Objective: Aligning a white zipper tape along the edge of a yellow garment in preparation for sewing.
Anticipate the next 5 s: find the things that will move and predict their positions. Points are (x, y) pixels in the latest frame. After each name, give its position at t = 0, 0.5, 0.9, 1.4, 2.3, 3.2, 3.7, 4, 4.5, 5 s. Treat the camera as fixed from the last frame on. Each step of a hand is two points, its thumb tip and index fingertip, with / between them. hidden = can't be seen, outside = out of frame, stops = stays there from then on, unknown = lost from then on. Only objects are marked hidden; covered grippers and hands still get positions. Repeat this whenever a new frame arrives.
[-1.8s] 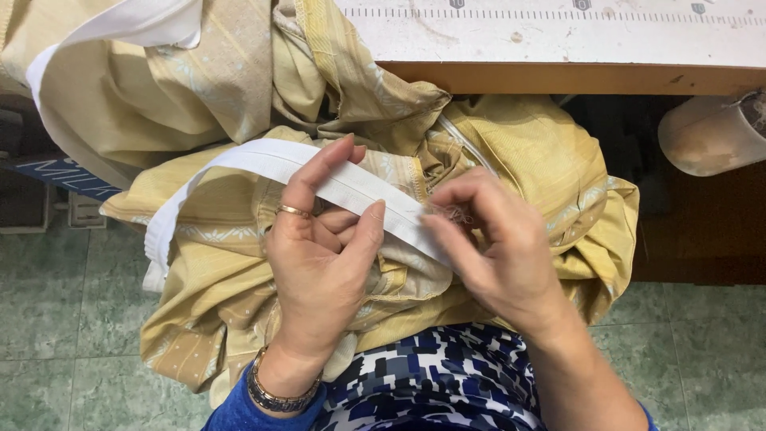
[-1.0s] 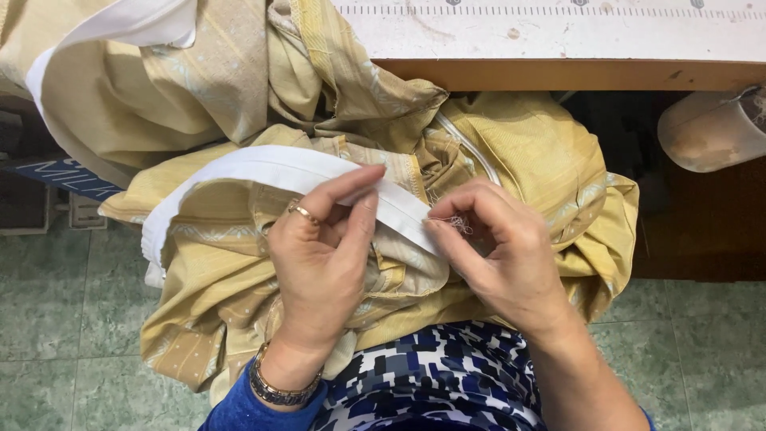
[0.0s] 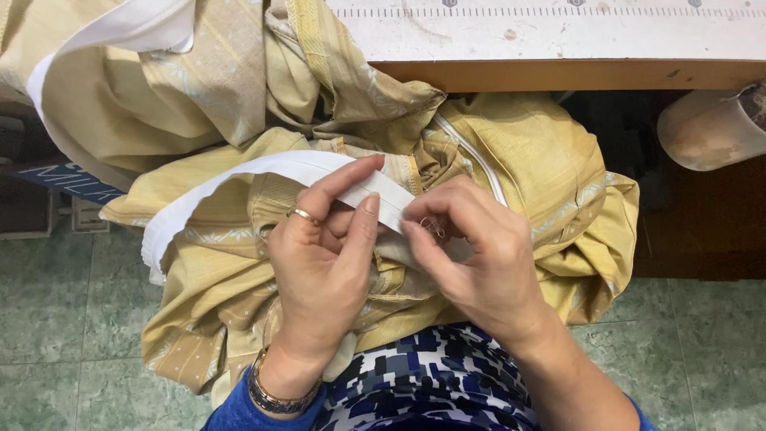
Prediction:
white zipper tape: (293, 165) (293, 169) (293, 168) (294, 172) (257, 163) (273, 177) (275, 178) (275, 177) (272, 177) (276, 182)
bunch of loose threads: (433, 229) (432, 229) (444, 225) (426, 231) (481, 206) (445, 209) (434, 213) (441, 211) (444, 210) (440, 202)
left hand: (377, 202)/(376, 161) (377, 210)/(379, 163) (375, 210)/(366, 157) (380, 215)/(371, 161) (334, 184)/(294, 154) (371, 201)/(353, 162) (374, 204)/(361, 163) (367, 204)/(361, 163) (360, 201)/(354, 162) (362, 207)/(358, 164)
right hand: (404, 223)/(409, 218) (407, 223)/(412, 224) (414, 225)/(420, 223) (402, 223)/(409, 226) (488, 201)/(492, 200) (413, 205)/(419, 202) (402, 204)/(410, 208) (414, 201)/(418, 210) (429, 207)/(417, 207) (379, 212)/(392, 216)

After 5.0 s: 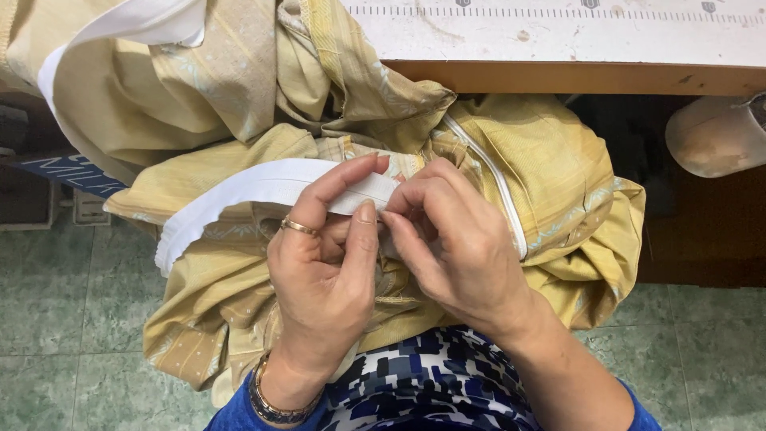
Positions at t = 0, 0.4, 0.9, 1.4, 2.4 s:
white zipper tape: (285, 180) (277, 176) (277, 174) (277, 166) (267, 172)
bunch of loose threads: (449, 203) (446, 197) (478, 206) (460, 205) (514, 201)
left hand: (371, 207)/(368, 163) (375, 208)/(348, 154) (368, 203)/(344, 150) (395, 208)/(347, 157) (368, 196)/(345, 160)
right hand: (388, 212)/(401, 216) (416, 221)/(427, 225) (455, 205)/(457, 216) (436, 219)/(442, 221) (525, 195)/(515, 201)

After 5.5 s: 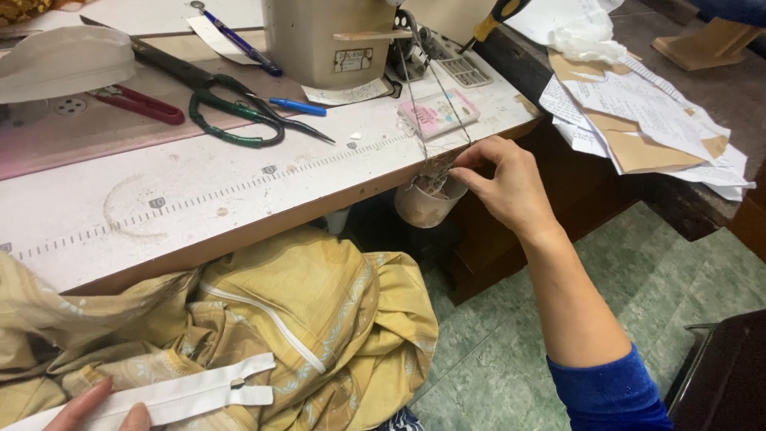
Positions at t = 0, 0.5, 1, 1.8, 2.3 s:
white zipper tape: (108, 409) (107, 412) (107, 416) outside (98, 428)
bunch of loose threads: (438, 175) (434, 182) (425, 192) (404, 215) hidden
right hand: (451, 172)/(458, 170) (447, 173)/(451, 180) (413, 208)/(405, 203) (256, 351)/(223, 351) (322, 227)/(317, 235)

